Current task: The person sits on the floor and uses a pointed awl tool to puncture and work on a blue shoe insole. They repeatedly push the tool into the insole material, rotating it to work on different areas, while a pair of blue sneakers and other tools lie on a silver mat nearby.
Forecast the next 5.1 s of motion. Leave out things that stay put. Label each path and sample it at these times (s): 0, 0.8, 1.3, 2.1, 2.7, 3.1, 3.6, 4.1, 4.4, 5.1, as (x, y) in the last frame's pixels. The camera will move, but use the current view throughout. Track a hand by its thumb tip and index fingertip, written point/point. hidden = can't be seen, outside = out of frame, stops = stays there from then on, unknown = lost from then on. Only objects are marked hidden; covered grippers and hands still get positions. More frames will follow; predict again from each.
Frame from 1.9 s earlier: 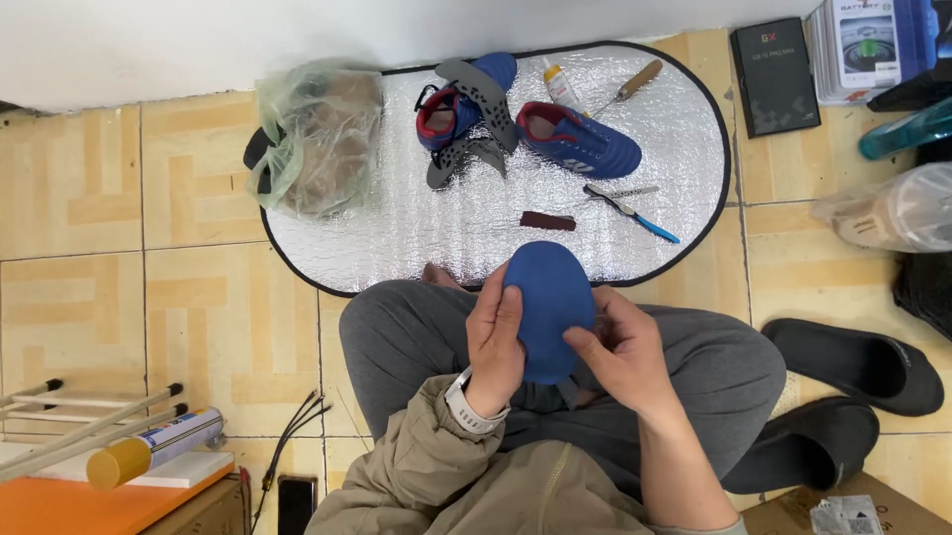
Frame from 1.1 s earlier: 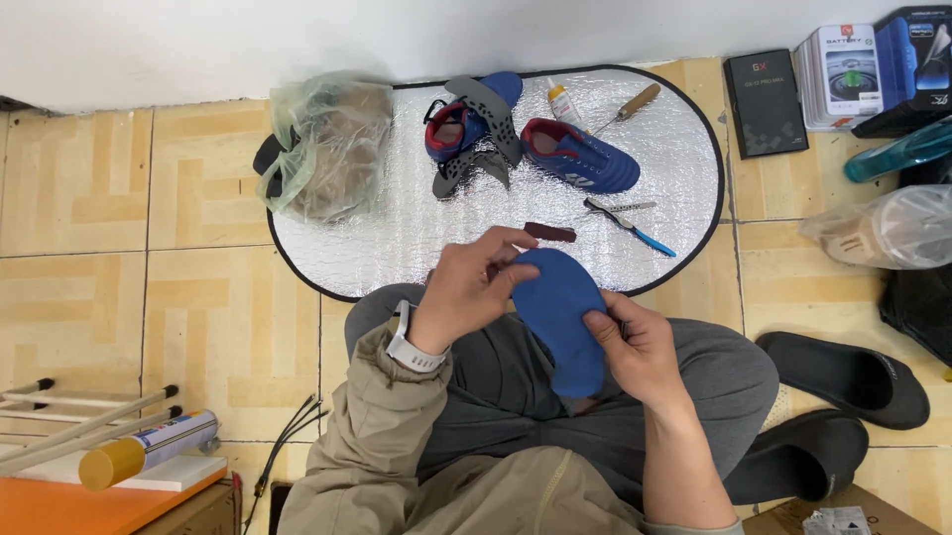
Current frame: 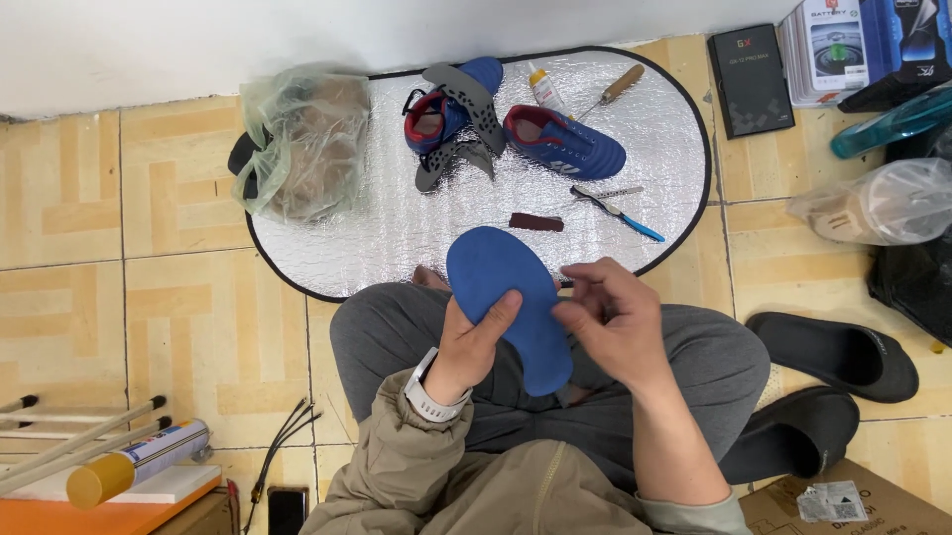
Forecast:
blue shoe insole: (515, 302) (520, 311) (509, 320) (500, 340) (504, 346) (502, 351) (506, 350) (509, 351) (509, 347) (505, 325)
awl with pale wooden handle: (583, 294) (591, 281) (587, 300) (511, 296) (514, 293) (566, 331) (572, 329) (575, 330) (573, 323) (514, 299)
left hand: (510, 301)/(513, 263) (521, 312)/(530, 272) (511, 316)/(507, 235) (458, 312)/(525, 254) (474, 318)/(523, 260) (475, 318)/(522, 263) (475, 317)/(525, 263) (482, 317)/(529, 265) (478, 319)/(537, 271) (480, 330)/(498, 256)
right hand: (551, 304)/(562, 272) (594, 287)/(584, 287) (586, 314)/(587, 287) (529, 324)/(513, 301) (539, 312)/(520, 295) (542, 334)/(510, 308) (543, 328)/(517, 307) (541, 331)/(517, 309) (542, 312)/(527, 294) (532, 335)/(523, 305)

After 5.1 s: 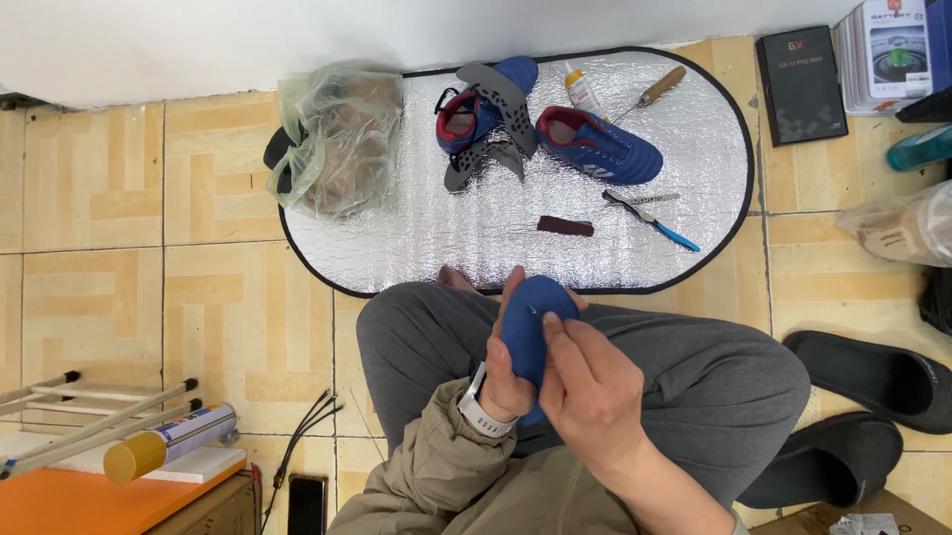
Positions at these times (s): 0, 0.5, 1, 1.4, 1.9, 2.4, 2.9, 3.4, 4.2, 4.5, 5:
awl with pale wooden handle: (538, 314) (542, 310) (543, 309) (521, 322) (527, 316) (530, 318) (531, 318) (524, 333) (549, 312) (549, 313) (558, 305)
left hand: (501, 344)/(523, 268) (495, 343)/(533, 271) (497, 345)/(542, 274) (497, 345)/(537, 275) (503, 349)/(548, 287) (504, 346)/(551, 286) (498, 344)/(548, 287) (501, 339)/(544, 277) (490, 340)/(577, 313) (491, 341)/(577, 314) (490, 341)/(548, 287)
right hand: (555, 351)/(547, 321) (559, 349)/(554, 314) (562, 342)/(555, 314) (532, 354)/(531, 327) (545, 355)/(535, 323) (550, 358)/(542, 327) (555, 358)/(543, 324) (540, 363)/(532, 334) (561, 344)/(561, 317) (561, 348)/(557, 322) (574, 337)/(567, 308)

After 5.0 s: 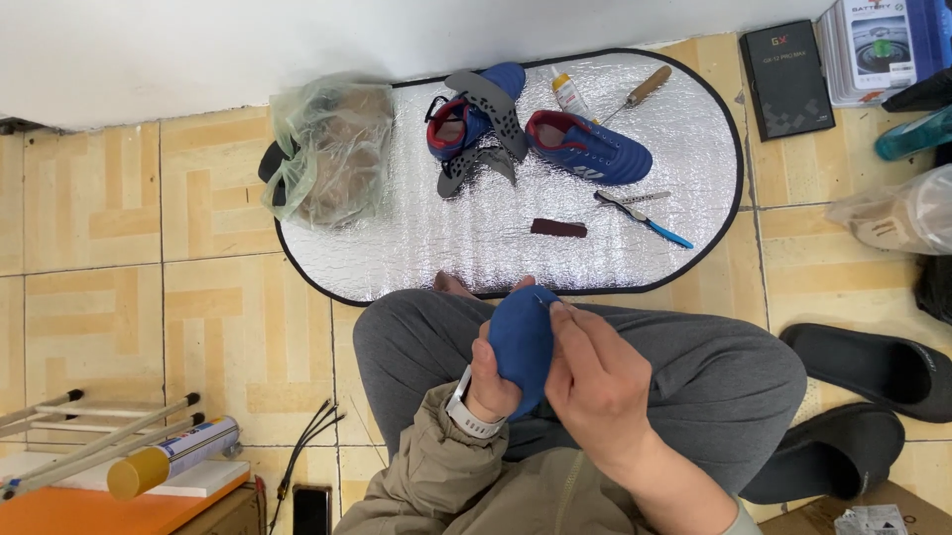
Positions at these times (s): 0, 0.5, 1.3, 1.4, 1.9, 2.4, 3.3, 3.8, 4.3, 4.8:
blue shoe insole: (524, 348) (519, 362) (515, 372) (511, 369) (506, 368) (507, 368) (518, 372) (518, 379) (523, 389) (525, 388)
awl with pale wooden handle: (546, 305) (541, 308) (594, 358) (578, 376) (574, 372) (579, 367) (645, 286) (617, 238) (625, 225) (615, 235)
left hand: (481, 344)/(538, 288) (473, 342)/(535, 293) (470, 340)/(536, 290) (475, 334)/(528, 315) (473, 333)/(535, 299) (477, 335)/(540, 307) (461, 321)/(522, 272) (455, 313)/(543, 291) (468, 319)/(556, 314) (469, 320)/(556, 310)
right hand: (563, 336)/(555, 308) (566, 339)/(550, 308) (556, 340)/(540, 311) (539, 371)/(513, 336) (541, 369)/(510, 332) (544, 364)/(514, 329) (571, 297)/(553, 288) (541, 273)/(538, 274) (533, 260)/(544, 269) (541, 274)/(544, 281)

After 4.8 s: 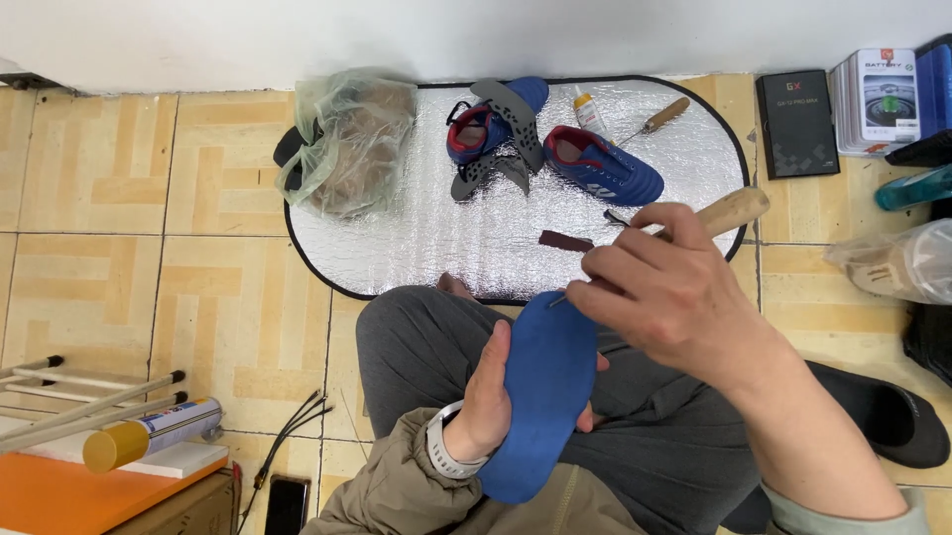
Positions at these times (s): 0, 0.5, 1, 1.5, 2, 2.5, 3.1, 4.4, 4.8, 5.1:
awl with pale wooden handle: (660, 250) (655, 256) (650, 269) (644, 276) (637, 293) (649, 279) (641, 292) (655, 315) (646, 326) (653, 316)
left hand: (497, 320)/(582, 319) (496, 322)/(580, 312) (496, 324)/(583, 316) (506, 316)/(586, 315) (502, 328)/(584, 335) (510, 325)/(592, 332) (509, 324)/(592, 327) (506, 329)/(573, 336) (501, 334)/(556, 345) (506, 333)/(570, 355)
right hand: (582, 280)/(584, 287) (570, 286)/(579, 292) (568, 299)/(570, 303) (568, 294)/(568, 305) (566, 316)/(564, 320) (577, 300)/(575, 304) (572, 313)/(569, 314) (593, 308)/(583, 317) (584, 325)/(576, 325) (589, 320)/(579, 322)

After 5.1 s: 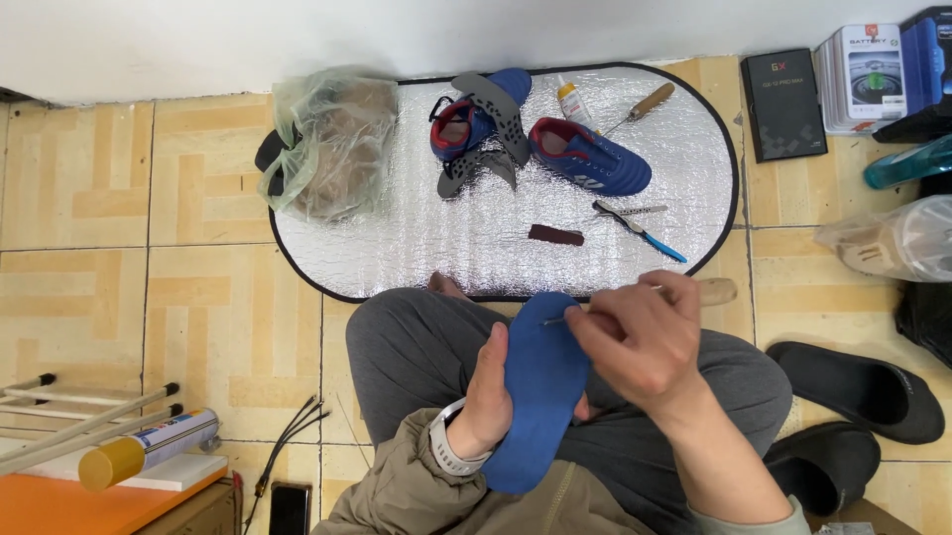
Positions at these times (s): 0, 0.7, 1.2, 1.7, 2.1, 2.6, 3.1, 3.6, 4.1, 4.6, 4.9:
blue shoe insole: (540, 389) (551, 377) (557, 372) (557, 357) (554, 355) stops
awl with pale wooden handle: (641, 305) (638, 334) (632, 345) (606, 319) (623, 349) (622, 345) (632, 346) (633, 341) (622, 344) stops
left hand: (494, 329)/(560, 347) (510, 333)/(572, 342) (519, 336)/(569, 326) (510, 331)/(583, 316) (514, 331)/(577, 305) (509, 330)/(567, 308) (509, 336)/(567, 346) (520, 346)/(566, 324) (516, 328)/(558, 291) (512, 336)/(558, 301) (518, 340)/(557, 297)
right hand: (577, 311)/(567, 314) (588, 323)/(572, 318) (600, 328)/(590, 314) (621, 339)/(611, 315) (595, 332)/(587, 315) (595, 322)/(588, 309) (626, 316)/(581, 303) (628, 314)/(579, 301) (597, 326)/(584, 304) stops

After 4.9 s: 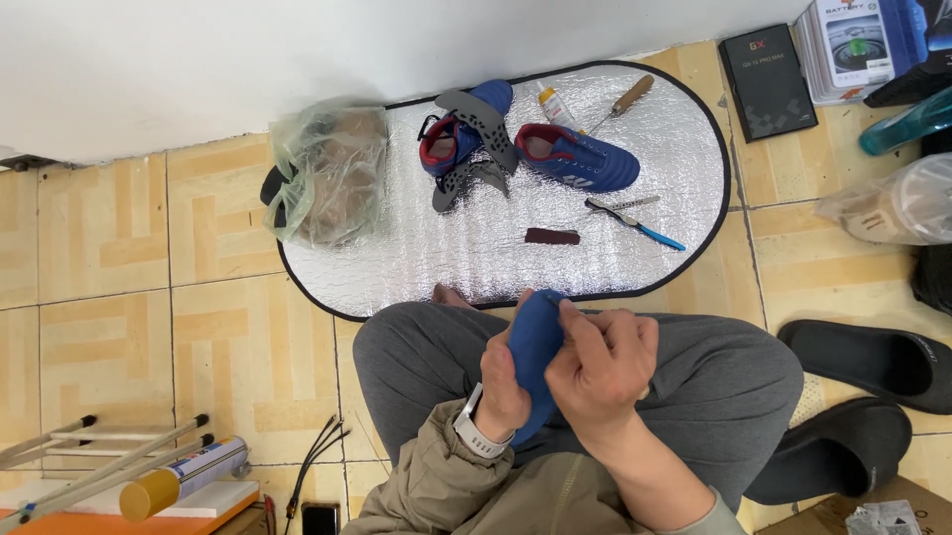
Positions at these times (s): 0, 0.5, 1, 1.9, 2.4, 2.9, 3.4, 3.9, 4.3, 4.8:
blue shoe insole: (533, 360) (535, 353) (536, 346) (531, 335) (531, 336) (530, 337) (531, 336) (529, 335) (536, 342) (538, 357)
awl with pale wooden handle: (595, 343) (557, 303) (556, 306) (543, 317) (545, 314) (545, 315) (541, 317) (537, 320) (551, 313) (584, 290)
left hand: (499, 350)/(539, 303) (500, 355)/(525, 291) (507, 357)/(541, 297) (508, 354)/(549, 296) (504, 354)/(548, 295) (500, 354)/(558, 303) (505, 354)/(550, 297) (506, 357)/(552, 298) (506, 355)/(561, 304) (492, 368)/(546, 308)
right hand: (577, 330)/(563, 306) (578, 306)/(557, 310) (574, 322)/(565, 311) (554, 339)/(548, 322) (557, 337)/(551, 322) (572, 325)/(566, 314) (555, 336)/(549, 322) (553, 339)/(547, 324) (583, 306)/(579, 299) (596, 291)/(585, 297)

